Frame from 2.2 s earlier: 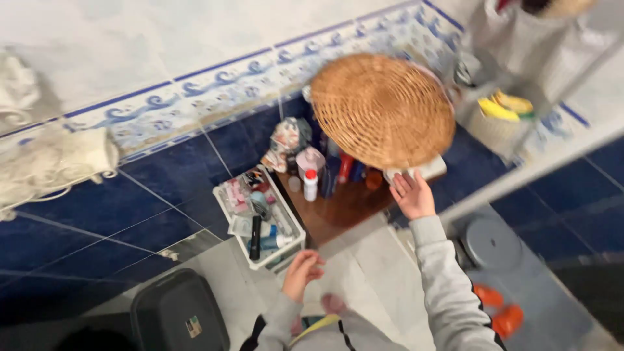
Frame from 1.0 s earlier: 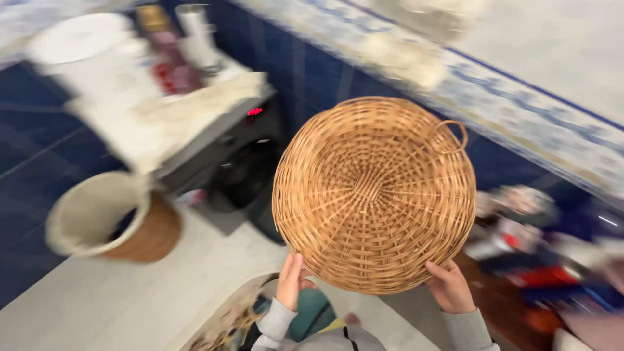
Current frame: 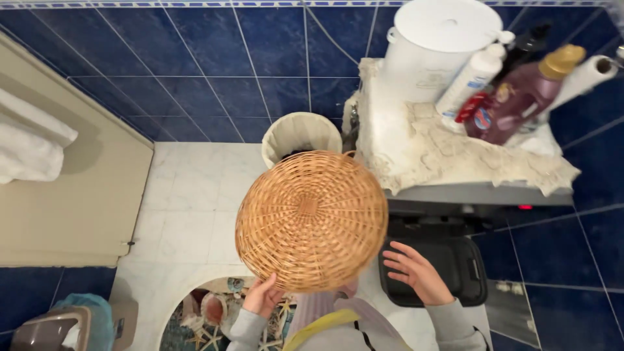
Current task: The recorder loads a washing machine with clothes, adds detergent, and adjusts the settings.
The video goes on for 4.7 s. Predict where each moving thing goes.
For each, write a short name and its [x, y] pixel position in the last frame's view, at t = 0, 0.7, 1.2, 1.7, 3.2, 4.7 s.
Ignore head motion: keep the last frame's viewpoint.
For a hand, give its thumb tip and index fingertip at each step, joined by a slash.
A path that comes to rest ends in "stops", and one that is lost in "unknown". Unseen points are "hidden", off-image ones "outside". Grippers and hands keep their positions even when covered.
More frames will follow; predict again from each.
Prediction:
round wicker basket lid: [311, 219] [301, 155] [300, 140] stops
left hand: [274, 274]/[277, 268] [301, 184]/[295, 181] [308, 154]/[303, 152] [314, 163]/[311, 161] [386, 234]/[381, 222] [406, 291]/[390, 273]
right hand: [403, 257]/[393, 246] [422, 243]/[414, 243] unknown

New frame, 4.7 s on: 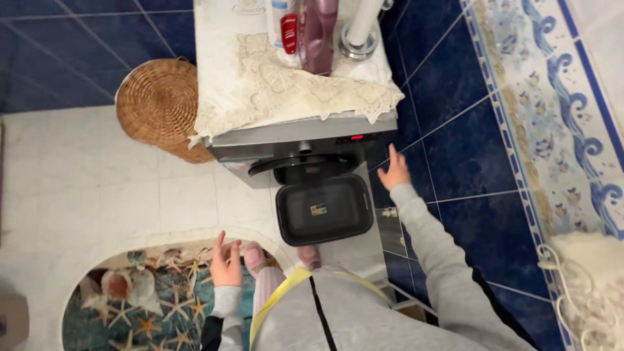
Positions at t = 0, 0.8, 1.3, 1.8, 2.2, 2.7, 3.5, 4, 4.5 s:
left hand: [236, 247]/[222, 232] [230, 297]/[223, 289] [243, 279]/[237, 271] [242, 279]/[236, 272] [239, 281]/[233, 272] [249, 264]/[245, 255] [210, 157]/[189, 142] [203, 116]/[200, 122] [202, 117]/[198, 121]
right hand: [379, 170]/[393, 143] [376, 147]/[387, 117] [375, 147]/[385, 120] [374, 145]/[384, 117] [376, 146]/[387, 117] [379, 279]/[385, 273] [379, 137]/[384, 119] [386, 118]/[385, 114] [397, 101]/[402, 103]

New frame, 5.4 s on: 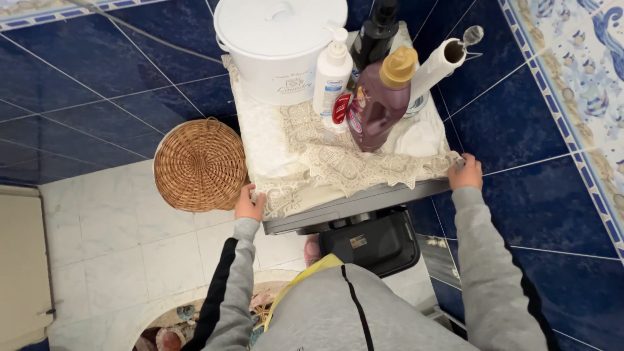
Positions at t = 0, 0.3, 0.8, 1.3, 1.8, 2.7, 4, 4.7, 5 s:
washing machine detergent drawer: [296, 215] [296, 215] [296, 215] [296, 215] [296, 215] [296, 215] [309, 234] [301, 231] [295, 228]
left hand: [265, 195]/[255, 189] [267, 198]/[251, 186] [291, 212]/[286, 201] [311, 232]/[310, 224] [328, 264]/[328, 259] [321, 309]/[319, 301] [302, 248]/[303, 244] [292, 240]/[294, 237] [285, 225]/[285, 222]
right hand: [450, 166]/[462, 153] [446, 205]/[466, 199] [425, 280]/[425, 285] [405, 273]/[404, 273] [419, 306]/[415, 308] [399, 345]/[395, 345] [404, 350]/outside outside outside

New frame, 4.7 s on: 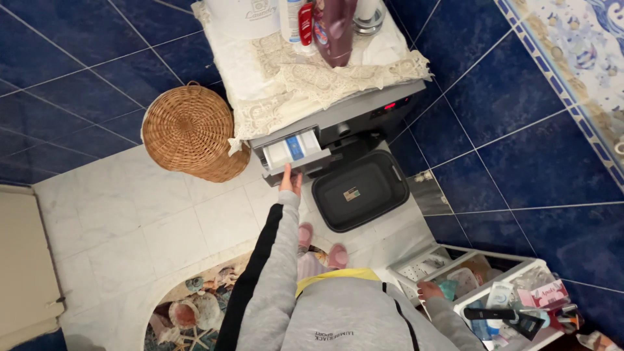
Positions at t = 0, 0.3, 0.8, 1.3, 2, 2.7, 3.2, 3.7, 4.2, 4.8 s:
washing machine detergent drawer: [293, 152] [287, 151] [281, 157] [278, 156] [289, 123] stops
purple detergent bottle with gold cap: [334, 30] [334, 30] [334, 30] [334, 30] [334, 30] [334, 30] [343, 6] [301, 13] [248, 14] outside
left hand: [286, 165]/[289, 166] [277, 152]/[278, 153] [274, 147]/[276, 151] [270, 148]/[274, 154] [280, 191]/[283, 190] [278, 92]/[272, 87] [302, 45]/[298, 37] [303, 53]/[282, 28] [268, 49]/[251, 31] [259, 55]/[236, 37]
right hand: [418, 280]/[417, 283] [415, 280]/[413, 285] [413, 277]/[413, 281] [413, 277]/[411, 283] [408, 253]/[407, 257] [360, 14]/[363, 7] [344, 2]/outside outside [263, 13]/outside outside

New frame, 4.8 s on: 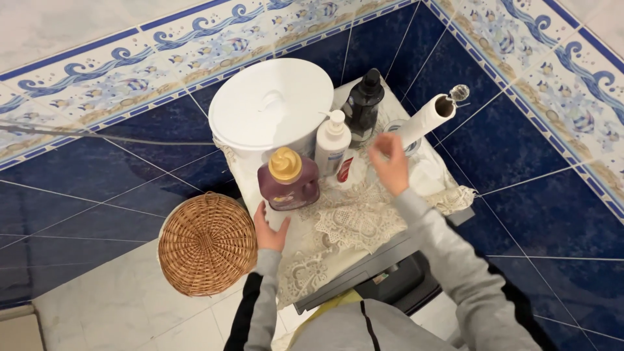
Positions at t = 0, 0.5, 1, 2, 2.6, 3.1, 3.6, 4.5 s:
black Bulut detergent bottle: [362, 106] [368, 102] [376, 124] outside outside outside outside [373, 293]
left hand: [289, 219]/[263, 201] [276, 257]/[260, 244] [284, 257]/[271, 245] outside outside outside outside [374, 278]/[356, 235]
right hand: [368, 152]/[378, 137] [350, 116]/[382, 92] [363, 126]/[392, 106] outside outside outside outside [360, 262]/[371, 243]

